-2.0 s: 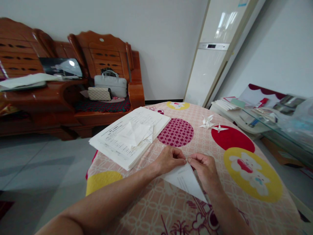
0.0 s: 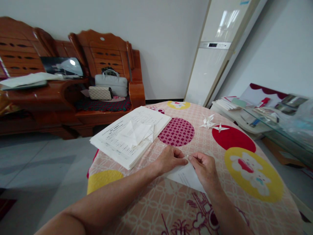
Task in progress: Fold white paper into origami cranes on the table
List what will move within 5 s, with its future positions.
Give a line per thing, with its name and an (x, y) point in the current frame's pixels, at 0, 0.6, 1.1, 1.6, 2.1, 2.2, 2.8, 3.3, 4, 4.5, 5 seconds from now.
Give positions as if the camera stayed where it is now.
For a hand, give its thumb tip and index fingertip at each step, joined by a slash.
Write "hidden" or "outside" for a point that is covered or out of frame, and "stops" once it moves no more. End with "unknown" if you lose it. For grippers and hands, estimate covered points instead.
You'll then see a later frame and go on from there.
white folding paper with printed text: (186, 175) (186, 174) (186, 172) (186, 173) (186, 171) (186, 171) (185, 170) (185, 171) (180, 159) (179, 159) (181, 154)
left hand: (188, 162)/(182, 165) (187, 161)/(179, 164) (186, 159)/(179, 163) (188, 164)/(183, 166) (186, 163)/(181, 165) (186, 163)/(182, 165) (185, 161)/(179, 164) (187, 164)/(182, 166) (183, 153)/(181, 154) (183, 149)/(180, 152) (177, 142)/(182, 147)
right hand: (189, 157)/(190, 164) (189, 156)/(192, 165) (190, 156)/(192, 164) (191, 158)/(192, 165) (191, 157)/(192, 164) (191, 158)/(191, 164) (192, 155)/(193, 164) (191, 157)/(193, 164) (214, 149)/(212, 154) (198, 157)/(200, 163) (201, 154)/(201, 160)

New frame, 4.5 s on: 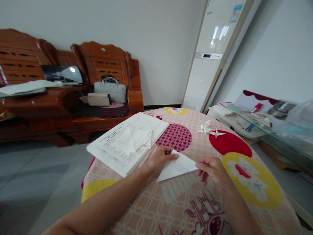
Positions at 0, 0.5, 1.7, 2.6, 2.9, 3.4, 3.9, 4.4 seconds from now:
white folding paper with printed text: (177, 166) (179, 160) (180, 162) (181, 162) (179, 163) (180, 160) (185, 171) (185, 169)
left hand: (181, 155)/(178, 159) (175, 148)/(180, 154) (177, 154)/(175, 158) (178, 156)/(177, 158) (181, 161)/(181, 160) (178, 161)/(183, 148) (168, 159)/(179, 158) (176, 166)/(186, 167)
right hand: (196, 163)/(198, 170) (198, 160)/(199, 166) (197, 161)/(199, 167) (198, 161)/(200, 166) (198, 160)/(197, 160) (191, 167)/(183, 159) (199, 167)/(193, 164) (197, 164)/(193, 161)

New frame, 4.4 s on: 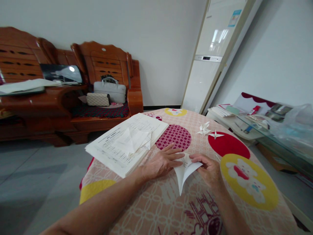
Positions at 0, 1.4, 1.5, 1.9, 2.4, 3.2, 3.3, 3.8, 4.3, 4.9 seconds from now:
left hand: (175, 167)/(185, 168) (173, 168)/(181, 167) (173, 168)/(179, 168) (174, 170)/(171, 172) (176, 160)/(171, 168) (173, 163)/(170, 166) stops
right hand: (196, 166)/(192, 163) (193, 173)/(182, 168) (194, 174)/(184, 172) (193, 173)/(198, 180) (190, 165)/(196, 173) (189, 165)/(190, 170) stops

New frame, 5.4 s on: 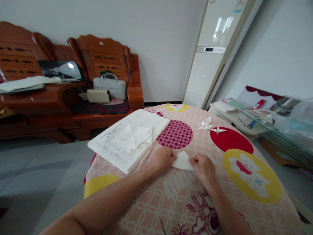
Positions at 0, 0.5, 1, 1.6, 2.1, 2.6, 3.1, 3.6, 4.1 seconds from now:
left hand: (175, 156)/(171, 159) (175, 156)/(171, 158) (175, 156)/(170, 158) (178, 162)/(185, 163) (184, 164)/(183, 166) (182, 166)/(183, 165) (181, 167)/(184, 165) stops
right hand: (191, 159)/(192, 164) (191, 159)/(192, 164) (191, 159)/(192, 163) (191, 159)/(192, 163) (192, 161)/(193, 164) (197, 163)/(196, 165) (201, 160)/(199, 161) (188, 168)/(187, 170) (199, 173)/(197, 173)

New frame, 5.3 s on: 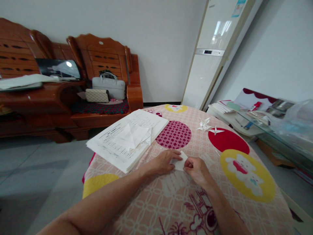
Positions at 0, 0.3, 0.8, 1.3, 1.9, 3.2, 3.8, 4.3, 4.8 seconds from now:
white folding paper with printed text: (180, 163) (179, 162) (179, 162) (179, 165) (179, 167) (184, 154) (183, 161) (184, 161) (182, 159)
left hand: (171, 167)/(181, 160) (164, 165)/(180, 161) (166, 152)/(173, 148) (170, 152)/(175, 151) (175, 155)/(180, 151) (177, 153)/(167, 158) (174, 160)/(181, 148) (180, 179)/(184, 158) (171, 169)/(184, 162)
right hand: (186, 169)/(186, 169) (186, 169)/(186, 170) (188, 165)/(186, 158) (189, 162)/(188, 161) (190, 160)/(188, 162) (199, 154)/(202, 160) (195, 160)/(193, 161) (191, 161)/(191, 157) (186, 175)/(181, 163)

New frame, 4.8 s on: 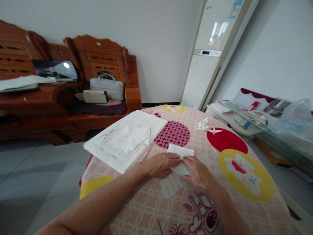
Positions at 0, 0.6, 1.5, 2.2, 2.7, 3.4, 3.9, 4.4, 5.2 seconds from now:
left hand: (170, 170)/(183, 163) (173, 166)/(172, 169) (178, 171)/(183, 168) (169, 155)/(165, 159) (167, 154)/(165, 157) (167, 154)/(164, 156) (167, 155)/(165, 157) (167, 154)/(164, 158) (167, 154)/(165, 155)
right hand: (184, 176)/(180, 163) (188, 171)/(187, 174) (189, 167)/(188, 165) (190, 161)/(191, 166) stops

